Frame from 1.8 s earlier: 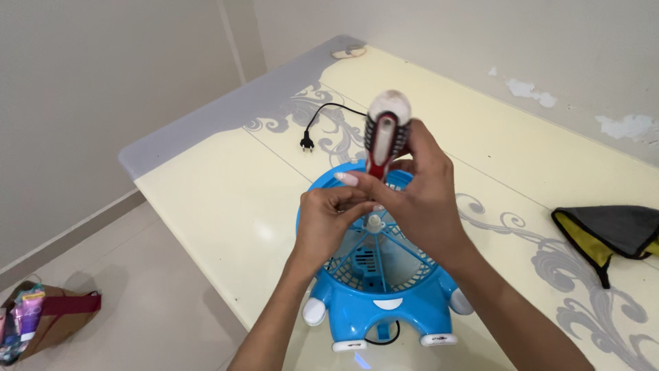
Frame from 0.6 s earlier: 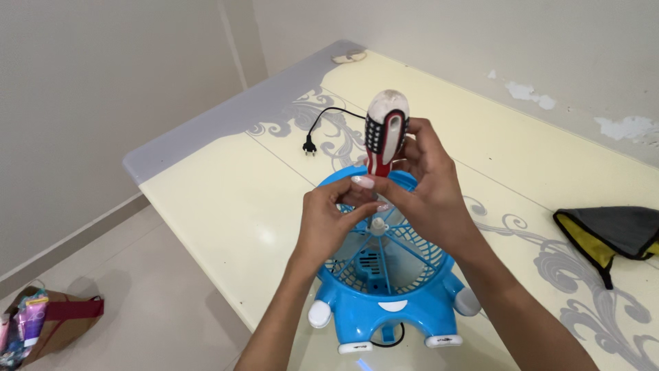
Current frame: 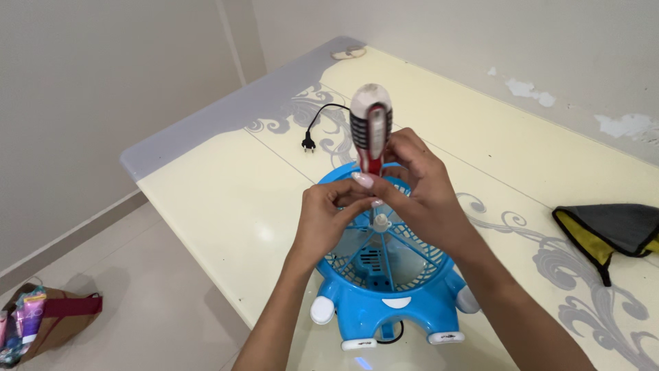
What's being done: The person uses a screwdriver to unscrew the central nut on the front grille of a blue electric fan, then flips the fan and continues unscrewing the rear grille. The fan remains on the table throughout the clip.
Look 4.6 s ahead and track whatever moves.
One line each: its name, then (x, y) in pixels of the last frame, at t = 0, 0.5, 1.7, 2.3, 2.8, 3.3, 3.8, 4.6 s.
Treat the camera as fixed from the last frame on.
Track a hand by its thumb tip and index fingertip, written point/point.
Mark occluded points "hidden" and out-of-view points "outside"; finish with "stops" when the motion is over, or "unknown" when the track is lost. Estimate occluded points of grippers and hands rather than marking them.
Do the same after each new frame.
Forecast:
flag-pattern screwdriver: (373, 153) (390, 147) (384, 146) (402, 153) (389, 145) (398, 146) (445, 124) (464, 139)
left hand: (372, 204)/(373, 194) (376, 204)/(378, 188) (378, 207)/(381, 194) (385, 210)/(381, 188) (374, 204)/(380, 194) (378, 201)/(375, 190) (340, 191)/(356, 190) (356, 206)/(364, 211)
right hand: (361, 179)/(360, 148) (374, 170)/(386, 141) (375, 170)/(376, 145) (372, 178)/(386, 134) (379, 171)/(384, 138) (381, 172)/(394, 137) (417, 144)/(438, 100) (461, 142)/(461, 123)

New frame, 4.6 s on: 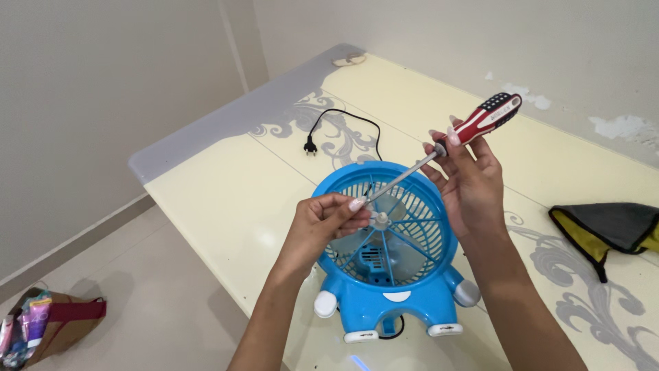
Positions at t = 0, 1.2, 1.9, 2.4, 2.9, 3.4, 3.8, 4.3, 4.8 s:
flag-pattern screwdriver: (458, 137) (492, 131) (549, 135) (529, 152) (526, 149) (495, 167) (455, 200) (453, 206) (464, 203)
small screw: (367, 204) (377, 233) (452, 220) (442, 248) (443, 247) hidden hidden hidden hidden
left hand: (356, 202)/(364, 207) (362, 233)/(367, 220) (449, 218)/(452, 213) (444, 242)/(451, 225) (450, 241)/(450, 224) (406, 198)/(407, 187) (391, 213)/(383, 203) (385, 220)/(383, 208) (379, 229)/(378, 203)
right hand: (456, 139)/(455, 122) (491, 133)/(496, 114) (518, 146)/(535, 128) (503, 162)/(517, 152) (501, 161)/(515, 150) (475, 174)/(487, 162) (450, 209)/(460, 200) (446, 216)/(460, 201) (433, 187)/(439, 170)

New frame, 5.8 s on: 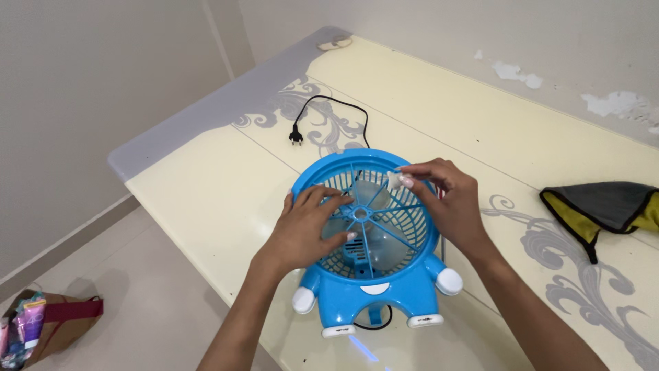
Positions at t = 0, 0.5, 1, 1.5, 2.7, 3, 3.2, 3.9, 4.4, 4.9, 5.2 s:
blue electric fan: (364, 233) (340, 201) (322, 197) (319, 195) (338, 195) (351, 177) (359, 155) (362, 148) (350, 147) (359, 155) (369, 166)
white plastic fan nut: (394, 180) (374, 157) (440, 200) (456, 214) stops
left hand: (349, 239)/(349, 200) (324, 198)/(334, 173) (369, 212)/(356, 179) (382, 230)/(371, 186) (349, 192)/(332, 168) (365, 184)/(344, 151) (368, 181)/(348, 144) (371, 160)/(344, 133) (426, 136)/(368, 99) (388, 169)/(361, 117) (356, 179)/(344, 125)
right hand: (404, 181)/(401, 169) (380, 159)/(379, 151) (443, 196)/(443, 191) (441, 213)/(449, 209) (393, 181)/(392, 187) (408, 172)/(406, 170) (417, 163)/(426, 140) (407, 154)/(431, 126) (381, 192)/(416, 147) (431, 148)/(424, 134) (418, 143)/(401, 137)

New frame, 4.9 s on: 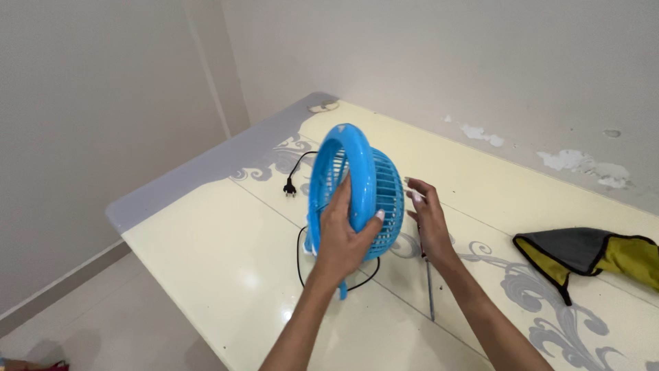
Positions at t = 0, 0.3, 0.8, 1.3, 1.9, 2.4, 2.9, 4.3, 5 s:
blue electric fan: (354, 201) (362, 209) (349, 224) (351, 219) (353, 221) (352, 261) (360, 263) stops
black power cord with plug: (304, 156) (304, 156) (304, 156) (304, 156) (304, 156) (304, 156) (304, 156) (317, 147) (324, 144)
left hand: (380, 212)/(354, 166) (351, 222)/(338, 172) (290, 212)/(310, 186) (280, 186)/(283, 166) (323, 210)/(304, 175) (320, 224)/(313, 208) (320, 233)/(318, 211) (293, 267)/(295, 257) (300, 195)/(299, 206)
right hand: (418, 193)/(410, 180) (406, 188)/(389, 182) (422, 186)/(387, 190) (418, 185)/(394, 189) (392, 227)/(412, 182) (383, 218)/(382, 219) (360, 312)/(355, 285) (342, 218)/(352, 207) (354, 219)/(362, 199)

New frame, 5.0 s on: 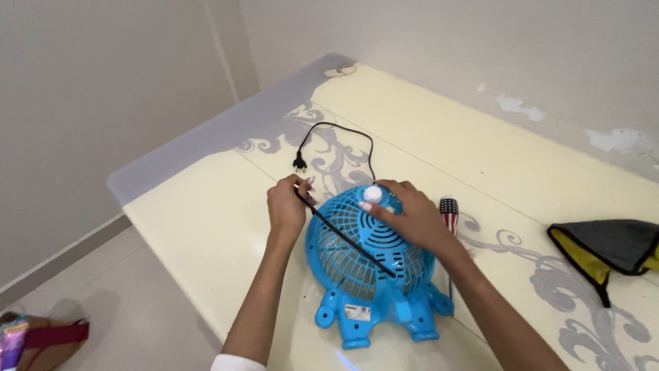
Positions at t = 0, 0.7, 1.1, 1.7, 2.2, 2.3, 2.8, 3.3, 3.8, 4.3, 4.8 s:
blue electric fan: (373, 258) (370, 260) (369, 261) (371, 262) (368, 260) (368, 262) (368, 262) (364, 266) (363, 261) (354, 255) (356, 251)
black power cord with plug: (336, 126) (351, 130) (345, 128) (344, 132) (342, 117) (341, 116) (342, 118) (351, 115) stops
left hand: (309, 179)/(308, 191) (336, 162)/(341, 160) (316, 190)/(303, 181) (320, 193)/(318, 198) (307, 172)/(297, 169) (307, 183)/(296, 179) (312, 140)/(318, 135) (349, 179)/(338, 152) (370, 196)/(349, 172) (382, 219)/(369, 197) (386, 219)/(371, 192)
right hand: (366, 209)/(375, 185) (362, 212)/(375, 187) (361, 209)/(375, 185) (360, 212)/(374, 188) (380, 222)/(384, 195) (385, 232)/(386, 206) (357, 265)/(367, 260) (379, 226)/(395, 199) (372, 222)/(382, 198) (428, 215)/(427, 199) (435, 225)/(461, 230)

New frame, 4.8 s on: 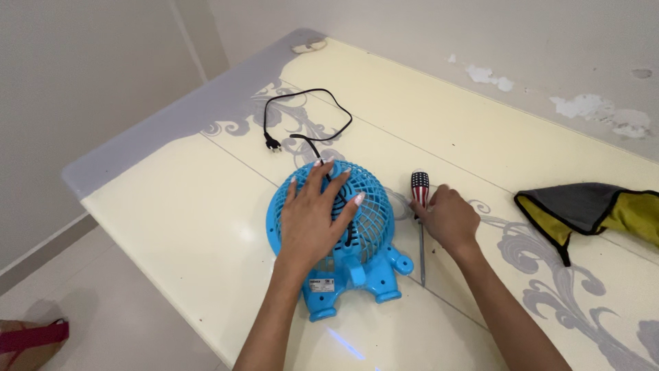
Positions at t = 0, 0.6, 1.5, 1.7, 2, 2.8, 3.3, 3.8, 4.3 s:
flag-pattern screwdriver: (420, 211) (425, 193) (410, 206) (414, 214) (414, 217) (417, 219) (408, 232) (413, 233) (416, 226)
left hand: (360, 199)/(345, 173) (359, 199)/(344, 173) (349, 188)/(337, 166) (350, 188)/(337, 165) (349, 188)/(337, 165) (349, 188)/(337, 165) (347, 187)/(337, 163) (357, 232)/(369, 210) (358, 230)/(367, 217)
right hand: (411, 203)/(436, 206) (424, 181)/(426, 190) (408, 212)/(417, 186) (406, 218)/(418, 196) (406, 222)/(417, 200) (405, 228)/(416, 207) (388, 250)/(402, 239) (397, 250)/(406, 185) (386, 204)/(399, 219)

